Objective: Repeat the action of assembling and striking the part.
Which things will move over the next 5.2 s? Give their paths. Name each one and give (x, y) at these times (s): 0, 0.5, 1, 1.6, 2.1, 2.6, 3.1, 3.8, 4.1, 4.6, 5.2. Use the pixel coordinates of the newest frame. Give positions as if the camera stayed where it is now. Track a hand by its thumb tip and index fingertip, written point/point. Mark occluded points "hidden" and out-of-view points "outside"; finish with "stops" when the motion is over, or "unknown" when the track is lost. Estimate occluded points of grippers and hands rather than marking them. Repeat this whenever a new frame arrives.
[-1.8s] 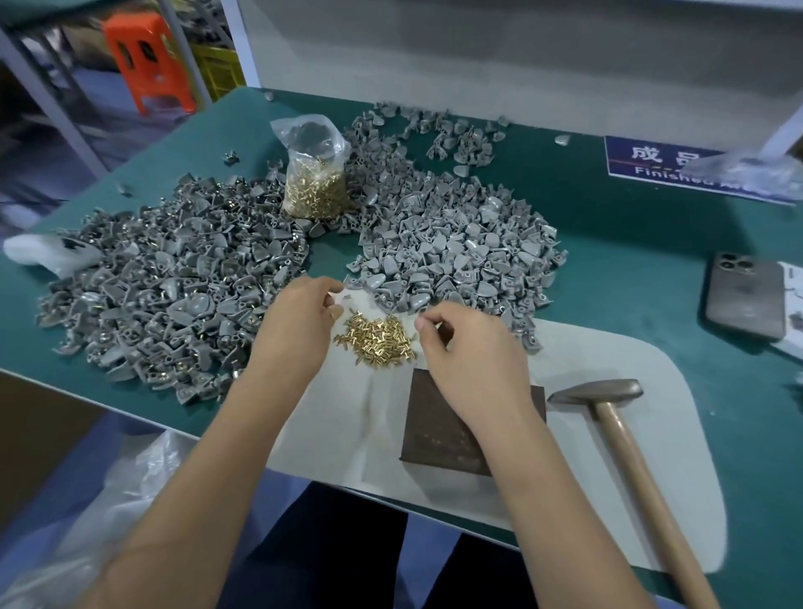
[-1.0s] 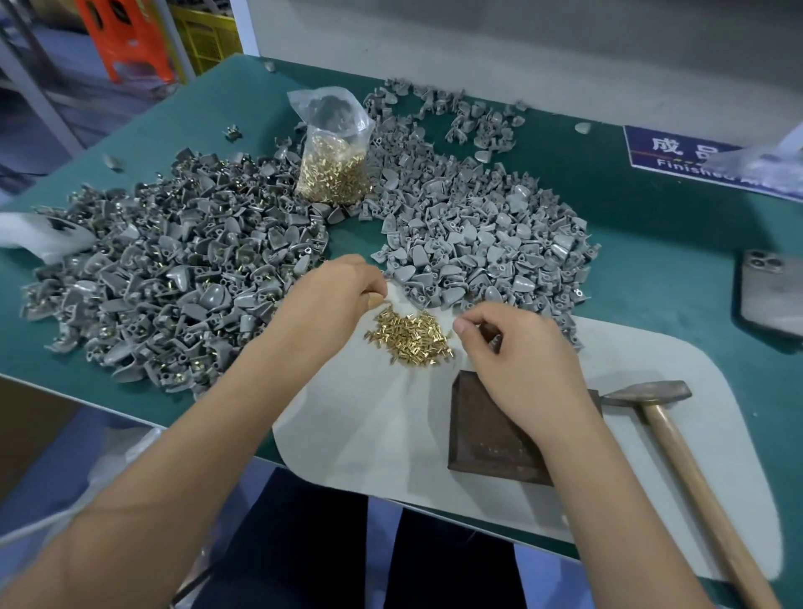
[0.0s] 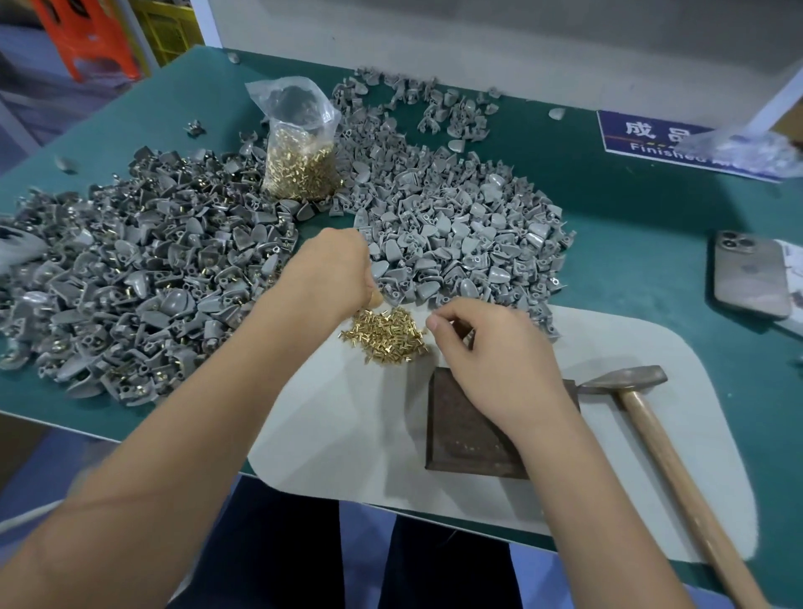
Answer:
small grey plastic part: hidden hidden hidden (456, 277) (426, 299) (454, 350) (493, 387) (496, 402) (489, 410) stops
left hand: (372, 299)/(363, 296) (316, 246)/(313, 255) (349, 272)/(346, 260) (455, 281)/(455, 276) (435, 296)/(427, 296) (459, 359)/(463, 356) (518, 405)/(512, 372) (482, 409)/(489, 392) (483, 409)/(491, 395) (477, 405)/(487, 392) (477, 403)/(485, 394)
right hand: (436, 315)/(433, 324) (435, 317)/(434, 326) (436, 315)/(432, 325) (462, 296)/(463, 269) (477, 283)/(474, 282) (518, 293)/(516, 296) (510, 372)/(504, 367) (519, 414)/(517, 416) (502, 413)/(504, 413) (500, 415)/(501, 421) (506, 413)/(506, 424)

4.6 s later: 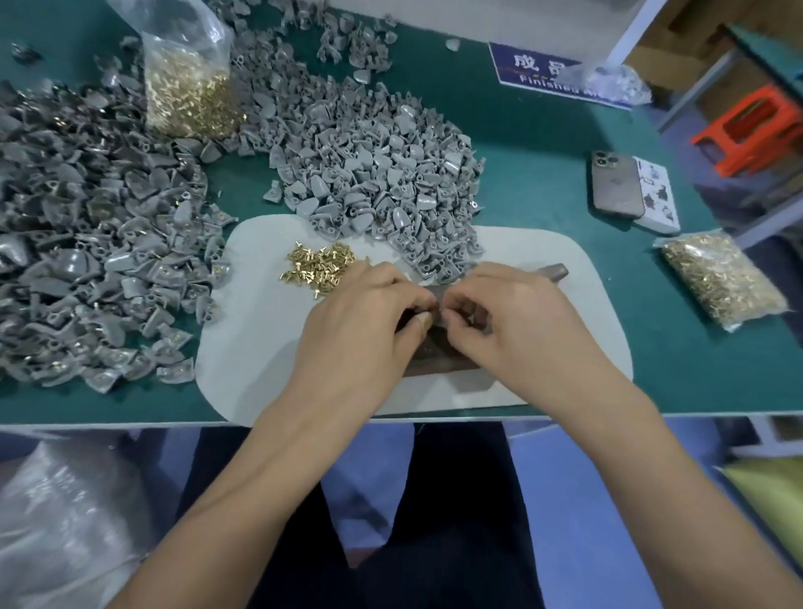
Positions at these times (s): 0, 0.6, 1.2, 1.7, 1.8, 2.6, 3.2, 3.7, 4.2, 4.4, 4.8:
wooden-handled hammer: (552, 274) (552, 274) (557, 313) (549, 287) (529, 293) (559, 278) (508, 314) (556, 294) (592, 347) stops
small grey plastic part: (437, 315) (437, 316) (445, 320) (445, 319) (445, 319) (447, 318) (444, 322) (447, 305) (318, 282) (181, 291) (91, 293)
left hand: (429, 314)/(436, 302) (428, 314)/(434, 305) (436, 313)/(434, 309) (431, 315)/(431, 308) (430, 315)/(430, 307) (441, 315)/(439, 308) (434, 317)/(435, 309) (432, 313)/(429, 311) (317, 295)/(313, 284) (176, 296)/(174, 289) (70, 293)/(63, 288)
right hand: (450, 318)/(452, 322) (454, 317)/(455, 326) (551, 318)/(577, 311) (557, 301)/(537, 305) (540, 301)/(523, 312) (563, 297)/(564, 323) (520, 318)/(533, 342) (582, 341)/(554, 286) (335, 275)/(326, 272) (196, 281)/(191, 284) (103, 274)/(101, 281)

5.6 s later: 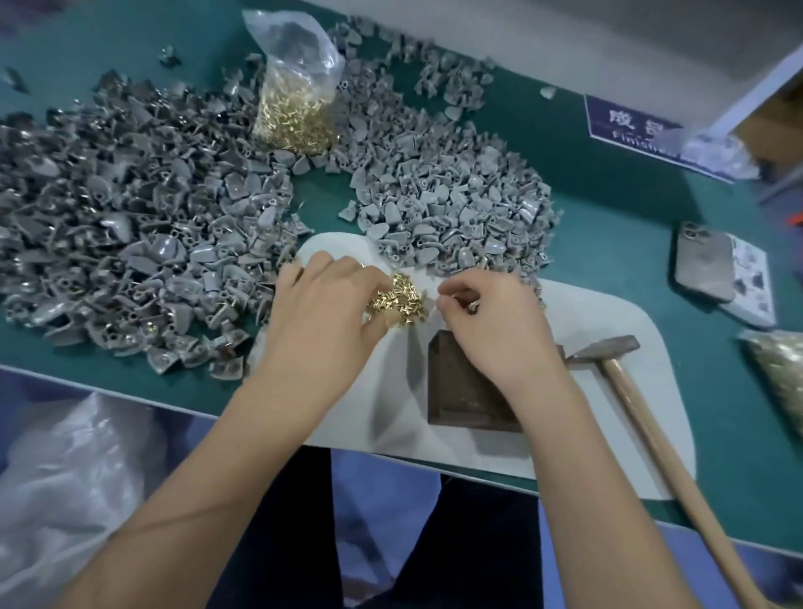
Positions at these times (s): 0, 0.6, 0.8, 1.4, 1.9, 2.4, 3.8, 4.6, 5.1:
small grey plastic part: hidden hidden hidden (434, 240) (537, 319) (522, 358) (488, 378) (489, 377) (495, 383)
left hand: (396, 309)/(389, 284) (387, 265)/(391, 248) (414, 256)/(410, 228) (428, 246)/(435, 241) (527, 329)/(533, 308) (510, 365)/(528, 344) (480, 380)/(481, 371) (478, 379)/(479, 372) (483, 372)/(484, 370)
right hand: (445, 295)/(437, 290) (446, 255)/(438, 255) (459, 257)/(452, 256) (466, 252)/(463, 244) (545, 325)/(548, 312) (552, 358)/(554, 345) (496, 373)/(490, 379) (497, 376)/(487, 379) (609, 354)/(600, 352)

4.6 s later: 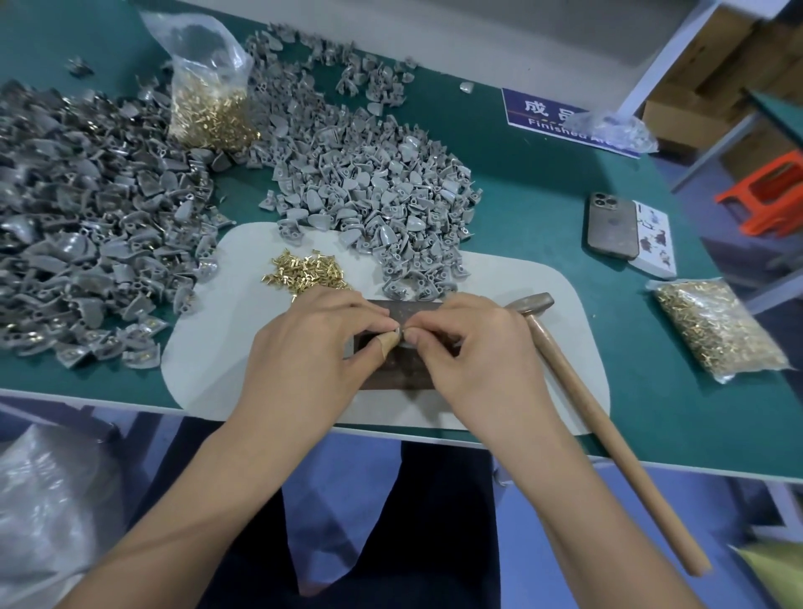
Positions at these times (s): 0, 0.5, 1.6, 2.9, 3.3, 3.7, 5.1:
wooden-handled hammer: (587, 408) (587, 408) (469, 322) (573, 326) (573, 398) stops
small grey plastic part: (404, 335) (409, 339) (413, 338) (413, 338) (400, 307) (283, 298) hidden
left hand: (394, 338)/(394, 332) (396, 330)/(397, 328) (400, 329)/(404, 321) (401, 329)/(402, 326) (383, 318)/(385, 313) (269, 303)/(275, 290) (290, 294)/(293, 284)
right hand: (411, 333)/(402, 337) (509, 301)/(502, 300) (477, 340)/(470, 320) (578, 347)/(573, 306) (405, 325)/(405, 293) (290, 310)/(279, 285) (352, 233)/(356, 247)

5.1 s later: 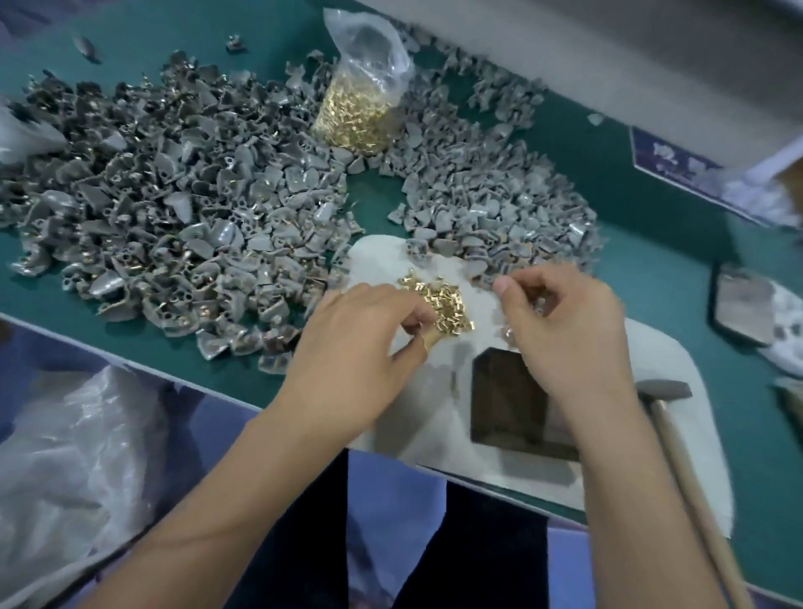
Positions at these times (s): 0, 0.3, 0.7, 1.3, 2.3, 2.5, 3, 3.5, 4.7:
small grey plastic part: hidden hidden hidden (567, 323) (550, 327) (543, 339) (569, 334) (567, 412) (555, 406)
left hand: (433, 329)/(436, 319) (478, 331)/(484, 305) (486, 308)/(484, 312) (548, 314)/(563, 313) (544, 321)/(557, 310) (551, 335)/(552, 320) (569, 338)/(565, 332) (580, 397)/(559, 396) (551, 404)/(551, 398)
right hand: (504, 276)/(502, 291) (562, 319)/(559, 335) (562, 326)/(555, 335) (564, 333)/(566, 314) (563, 335)/(555, 328) (579, 330)/(572, 328) (598, 324)/(593, 322) (616, 388)/(626, 392) (567, 401)/(558, 407)

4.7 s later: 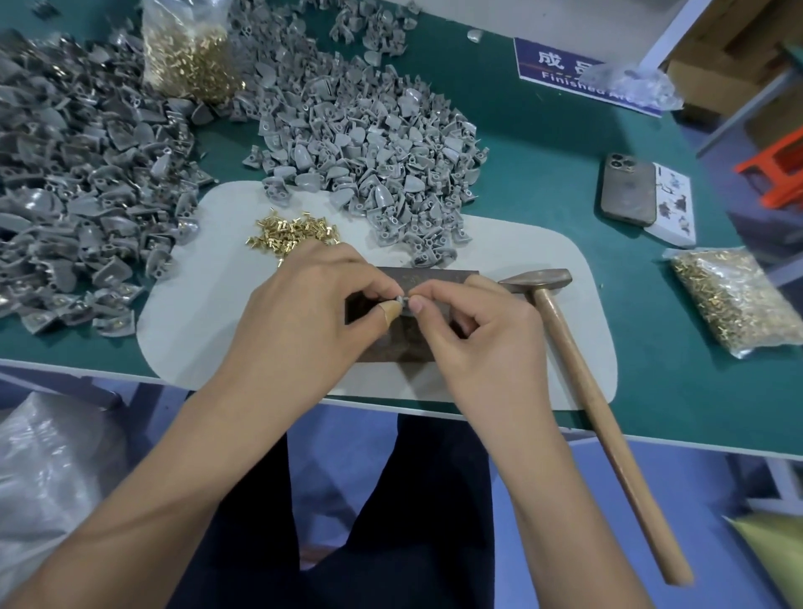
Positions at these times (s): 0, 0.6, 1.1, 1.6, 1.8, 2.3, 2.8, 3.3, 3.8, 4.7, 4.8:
wooden-handled hammer: (592, 402) (592, 402) (557, 312) (494, 287) (481, 275) (461, 291) (553, 269) (536, 338) stops
small grey plastic part: (405, 305) (406, 306) (412, 307) (413, 307) (413, 307) (411, 308) (414, 308) (393, 297) (141, 262) hidden hidden
left hand: (401, 304)/(401, 299) (400, 305)/(398, 299) (398, 300)/(396, 299) (401, 298)/(397, 300) (401, 299)/(397, 296) (402, 296)/(398, 294) (406, 297)/(399, 294) (387, 297)/(386, 288) (129, 278)/(132, 262) (279, 238)/(273, 222) (274, 240)/(279, 227)
right hand: (419, 299)/(407, 305) (415, 300)/(408, 309) (557, 323)/(572, 328) (507, 300)/(488, 274) (493, 295)/(483, 254) (484, 303)/(481, 259) (562, 286)/(555, 246) (408, 287)/(404, 274) (153, 254)/(152, 259) (375, 199)/(380, 189) (371, 197)/(380, 182)

